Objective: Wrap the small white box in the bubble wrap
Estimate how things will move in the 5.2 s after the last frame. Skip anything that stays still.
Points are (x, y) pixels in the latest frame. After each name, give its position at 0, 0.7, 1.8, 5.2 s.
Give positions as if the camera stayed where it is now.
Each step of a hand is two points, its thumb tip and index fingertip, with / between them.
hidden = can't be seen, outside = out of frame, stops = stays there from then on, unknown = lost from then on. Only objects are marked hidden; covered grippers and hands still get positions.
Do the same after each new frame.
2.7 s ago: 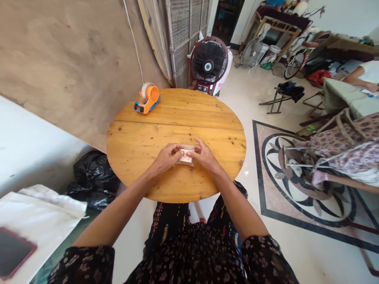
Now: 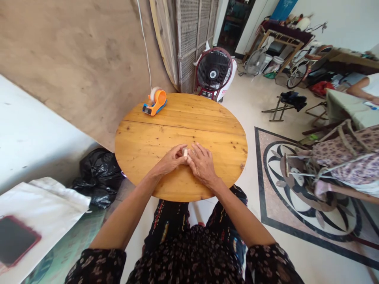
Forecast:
right hand: (189, 159)/(187, 150) (195, 166)/(200, 147) (190, 162)/(193, 147) (234, 173)/(224, 161)

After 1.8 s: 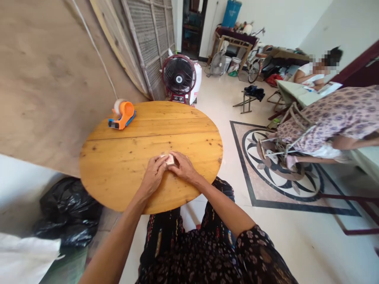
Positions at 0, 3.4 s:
small white box in bubble wrap: (169, 159) (163, 165)
right hand: (168, 168)/(167, 152) (205, 168)/(195, 160)

